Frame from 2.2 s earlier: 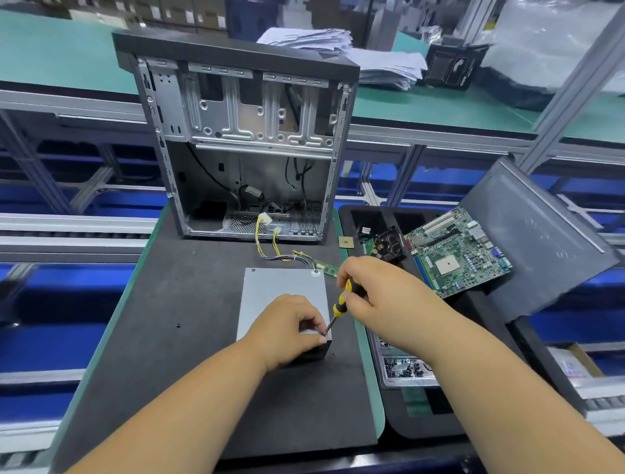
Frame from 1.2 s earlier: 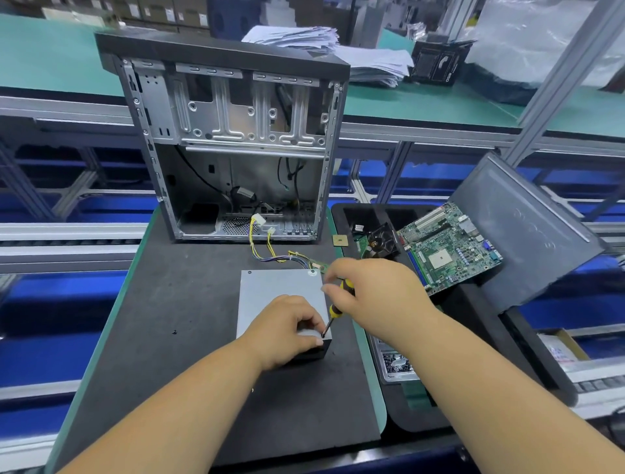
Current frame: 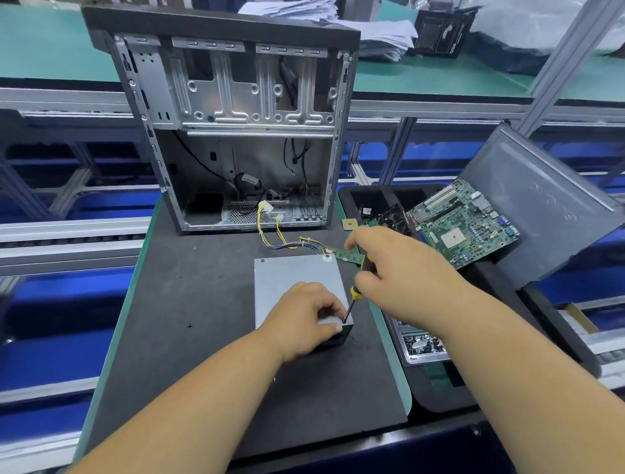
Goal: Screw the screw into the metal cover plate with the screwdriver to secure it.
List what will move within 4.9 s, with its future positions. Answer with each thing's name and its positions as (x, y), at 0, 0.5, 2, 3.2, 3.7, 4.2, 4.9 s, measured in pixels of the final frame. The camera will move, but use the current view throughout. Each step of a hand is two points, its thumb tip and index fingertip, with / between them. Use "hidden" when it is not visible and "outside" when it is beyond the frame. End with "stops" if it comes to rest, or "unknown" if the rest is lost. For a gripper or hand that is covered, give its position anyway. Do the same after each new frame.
right hand: (357, 264)/(344, 245) (347, 252)/(340, 251) (351, 256)/(360, 257) (358, 271)/(353, 257) (354, 274)/(355, 265) (354, 269)/(361, 271) (351, 267)/(374, 266)

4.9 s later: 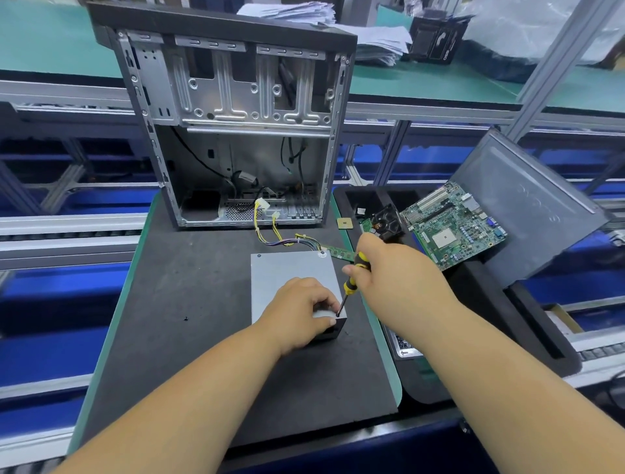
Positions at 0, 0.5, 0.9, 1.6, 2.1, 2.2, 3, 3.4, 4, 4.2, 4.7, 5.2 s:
yellow and black screwdriver: (352, 282) (322, 245) (302, 246) (299, 247) (301, 252) (301, 252) (290, 258) (274, 286) (261, 287) (264, 287) (259, 289) (256, 286)
small black screw: (186, 319) hidden hidden (247, 274) (249, 279) (247, 281) (243, 285) (234, 325) (242, 324) stops
left hand: (333, 318)/(339, 310) (190, 300)/(193, 294) (186, 317)/(186, 316) (246, 279)/(248, 275) (249, 280)/(252, 278) (246, 282)/(252, 280) (241, 280)/(252, 282) (241, 327)/(257, 315) (258, 328)/(257, 321) stops
right hand: (345, 260)/(367, 260) (328, 232)/(334, 234) (306, 233)/(312, 234) (315, 232)/(315, 236) (321, 235)/(319, 239) (324, 238)/(320, 238) (308, 241)/(308, 244) (278, 270)/(283, 271) (262, 273)/(259, 273) (251, 251)/(285, 264) (253, 264)/(246, 244) (234, 258)/(246, 253)

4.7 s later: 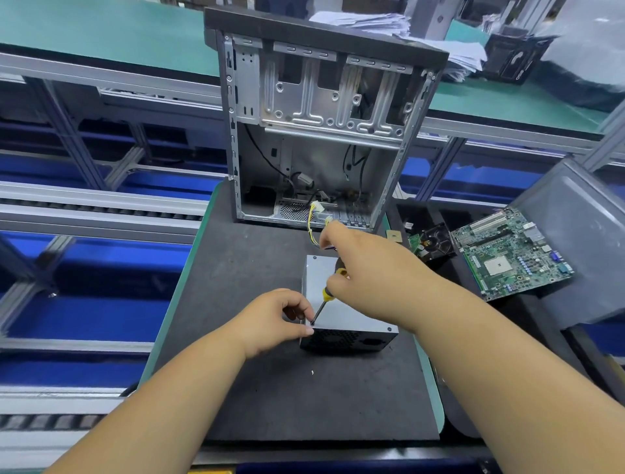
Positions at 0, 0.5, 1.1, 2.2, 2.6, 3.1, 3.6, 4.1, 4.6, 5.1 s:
right hand: (327, 267)/(321, 247) (310, 259)/(318, 255) (315, 259)/(335, 261) (305, 256)/(331, 251) (308, 258)/(347, 265) (322, 260)/(335, 264) (327, 274)/(339, 266) (316, 261)/(331, 261) (323, 257)/(342, 270) (323, 267)/(335, 262)

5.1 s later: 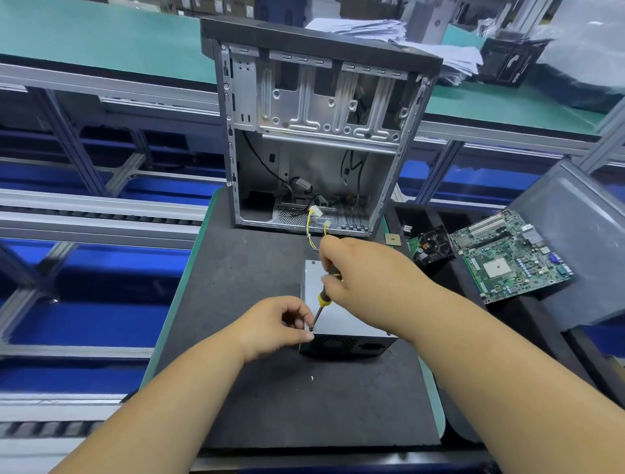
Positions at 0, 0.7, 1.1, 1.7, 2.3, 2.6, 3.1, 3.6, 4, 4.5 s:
yellow and black screwdriver: (325, 296) (326, 297) (326, 296) (330, 297) (324, 296) (329, 297) (329, 299) (325, 302) (353, 292) (433, 325)
left hand: (313, 336)/(312, 327) (313, 337)/(313, 327) (313, 338)/(312, 328) (313, 338)/(313, 329) (313, 338)/(313, 328) (313, 337)/(313, 328) (314, 337)/(313, 328) (313, 339)/(313, 329) (309, 319)/(313, 293) (293, 291)/(300, 272)
right hand: (320, 272)/(332, 267) (323, 268)/(327, 268) (325, 277)/(316, 261) (315, 269)/(339, 277) (327, 285)/(323, 275) (312, 272)/(346, 276) (325, 282)/(324, 274) (325, 263)/(335, 268) (359, 258)/(376, 277) (430, 338)/(440, 338)

